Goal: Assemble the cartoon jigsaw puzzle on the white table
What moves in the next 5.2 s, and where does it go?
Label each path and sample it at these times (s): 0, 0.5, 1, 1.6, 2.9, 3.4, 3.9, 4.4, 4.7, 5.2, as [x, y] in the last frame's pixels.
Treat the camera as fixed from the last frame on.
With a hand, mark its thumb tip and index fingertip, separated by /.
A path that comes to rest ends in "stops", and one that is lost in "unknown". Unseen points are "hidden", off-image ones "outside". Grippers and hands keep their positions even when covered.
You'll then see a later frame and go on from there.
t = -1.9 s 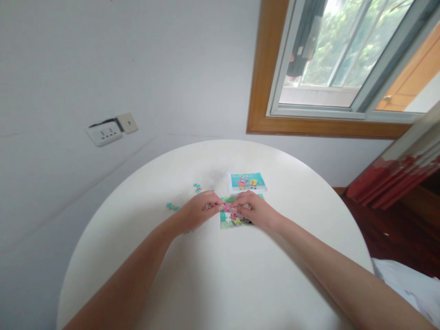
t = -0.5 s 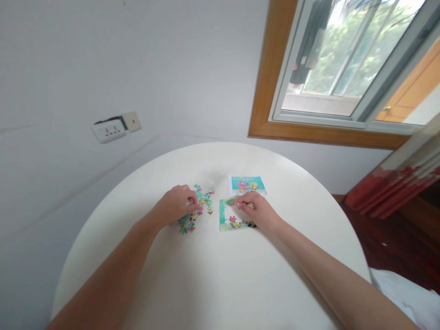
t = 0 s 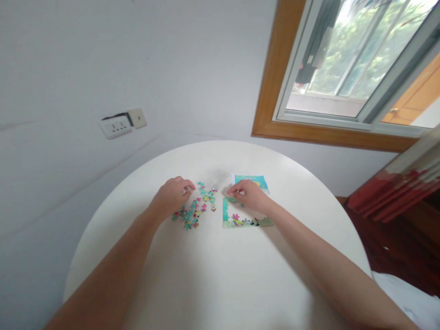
pink and white jigsaw piece: [214, 191] [214, 191] [214, 190] [212, 192] [207, 187] [207, 185] [211, 181] [209, 184] stops
left hand: [189, 191]/[193, 191] [191, 192]/[195, 191] [198, 194]/[204, 191] [205, 196]/[209, 193] [202, 189]/[203, 191] [203, 187]/[202, 190] [203, 187]/[205, 191] [205, 189]/[207, 189] [204, 187]/[205, 189] [204, 185]/[206, 188]
right hand: [234, 193]/[228, 195] [220, 190]/[217, 189] [220, 191]/[216, 188] [217, 192]/[212, 192] [216, 187]/[210, 190] [212, 185]/[210, 191] [213, 179]/[215, 185] [214, 181]/[214, 188] stops

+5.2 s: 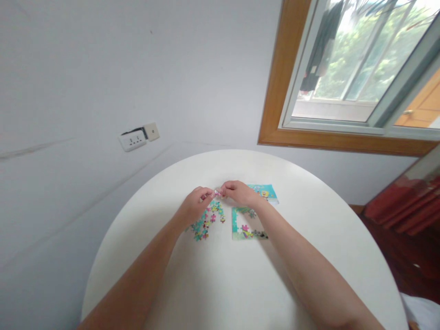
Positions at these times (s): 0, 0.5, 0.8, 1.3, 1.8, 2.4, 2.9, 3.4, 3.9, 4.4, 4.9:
pink and white jigsaw piece: [217, 192] [239, 190] [261, 209] [247, 219] [243, 220] [241, 221] [241, 222] [241, 223] [238, 223] [237, 225] [242, 226]
left hand: [214, 195]/[215, 197] [217, 200]/[220, 201] [225, 207]/[229, 208] [236, 224]/[237, 220] [236, 229]/[237, 223] [234, 224]/[238, 221] [234, 224]/[239, 222] [236, 222]/[237, 221] [237, 221]/[235, 224] [235, 223]/[234, 227] [237, 224]/[238, 226]
right hand: [224, 192]/[221, 198] [243, 189]/[245, 197] [265, 206]/[266, 215] [252, 214]/[252, 219] [248, 217]/[250, 222] [248, 218]/[249, 223] [249, 220]/[249, 223] [249, 220]/[248, 224] [249, 221]/[248, 228] [254, 217]/[250, 222] [253, 222]/[250, 224]

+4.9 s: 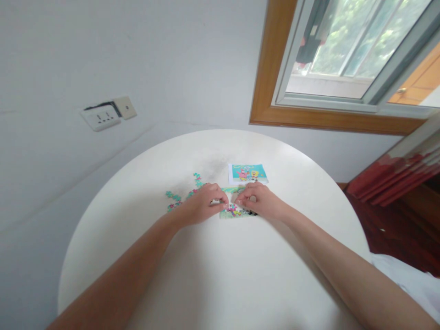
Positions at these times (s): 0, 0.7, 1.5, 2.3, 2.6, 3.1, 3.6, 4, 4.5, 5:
pink and white jigsaw piece: [230, 206] [235, 205] [237, 207] [226, 200] [186, 180] [184, 187] hidden hidden hidden hidden
bright pink jigsaw piece: hidden [193, 195] [193, 195] [193, 195] [193, 195] [193, 195] [193, 195] [195, 195] [195, 194] [233, 196]
left hand: [224, 204]/[226, 206] [230, 205]/[232, 204] [231, 207]/[232, 206] [221, 197]/[220, 199] [185, 180]/[182, 183] [183, 185]/[184, 187] [183, 183]/[188, 181] [184, 184]/[189, 182] [187, 182]/[191, 179] [214, 199]/[221, 199]
right hand: [241, 202]/[237, 204] [244, 202]/[243, 206] [244, 205]/[243, 208] [238, 198]/[235, 203] [242, 193]/[237, 194] [240, 188]/[233, 191] [208, 199]/[202, 198] [201, 205]/[201, 199] [201, 203]/[198, 199] [239, 199]/[234, 200]

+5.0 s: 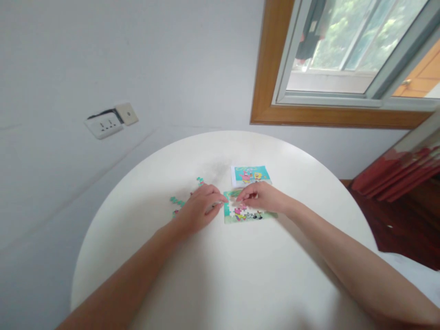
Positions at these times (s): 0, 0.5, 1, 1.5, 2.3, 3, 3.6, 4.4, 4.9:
bright pink jigsaw piece: [237, 202] [237, 208] [238, 209] [238, 209] [240, 211] stops
left hand: [219, 203]/[226, 203] [228, 218]/[238, 222] [229, 218]/[238, 222] [229, 218]/[239, 222] [229, 217]/[241, 220] [221, 205]/[230, 206] [203, 192]/[210, 191] [192, 193]/[198, 192] [190, 202]/[193, 201]
right hand: [243, 203]/[238, 203] [241, 208]/[240, 210] [240, 209]/[241, 210] [241, 209]/[241, 209] [246, 206]/[243, 208] [245, 210]/[244, 210] [246, 207]/[243, 209] [235, 205]/[231, 209] [208, 216]/[200, 217]

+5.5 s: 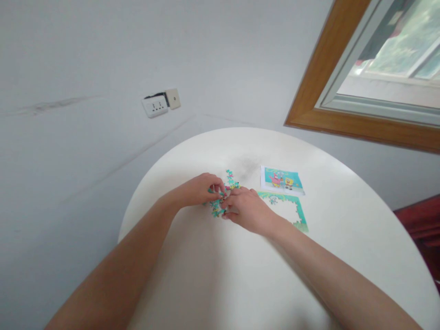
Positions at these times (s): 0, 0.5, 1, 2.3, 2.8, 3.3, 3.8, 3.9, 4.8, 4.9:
teal and pink jigsaw piece: [224, 211] [230, 203] [237, 194] [231, 206] stops
yellow and teal jigsaw piece: hidden hidden hidden [235, 186] [235, 186] [235, 186] [235, 185] [235, 185] [243, 181] [244, 183]
left hand: [220, 196]/[223, 194] [219, 196]/[222, 194] [231, 203]/[232, 201] [214, 186]/[215, 187] [220, 194]/[221, 190] [222, 195]/[221, 191] stops
right hand: [225, 216]/[223, 212] [230, 209]/[229, 206] [244, 192]/[241, 192] [236, 199]/[234, 202] [242, 194]/[235, 199] [244, 191]/[238, 195] [244, 191]/[234, 184] [242, 192]/[234, 183] [246, 183]/[244, 180] [248, 183]/[245, 181]

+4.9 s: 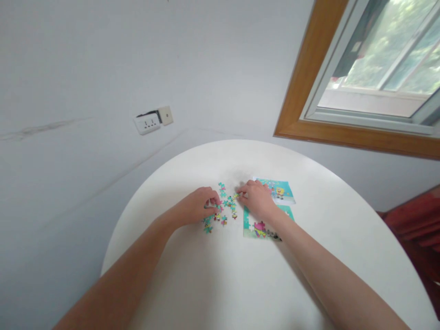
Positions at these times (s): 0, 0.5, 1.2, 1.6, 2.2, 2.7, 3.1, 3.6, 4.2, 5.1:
teal jigsaw piece with pink marks: hidden hidden [217, 200] [216, 194] [215, 191] [213, 188] [212, 189] [210, 190] [216, 201] hidden
pink patterned jigsaw piece: hidden hidden hidden [215, 201] [215, 201] [215, 201] [215, 201] [214, 199] [226, 194] [232, 202]
left hand: [217, 210]/[217, 207] [219, 206]/[218, 207] [217, 200]/[214, 200] [215, 195]/[215, 195] [214, 191]/[214, 191] [211, 189]/[212, 187] [209, 189]/[210, 188] [206, 191]/[207, 190] [214, 201]/[214, 202] [229, 204]/[228, 207]
right hand: [241, 196]/[237, 193] [245, 196]/[238, 196] [236, 209]/[234, 209] [238, 205]/[234, 207] [236, 201]/[232, 203] [234, 188]/[234, 189] [225, 194]/[219, 191] [219, 202]/[214, 198] [229, 194]/[225, 194] [238, 202]/[232, 204]

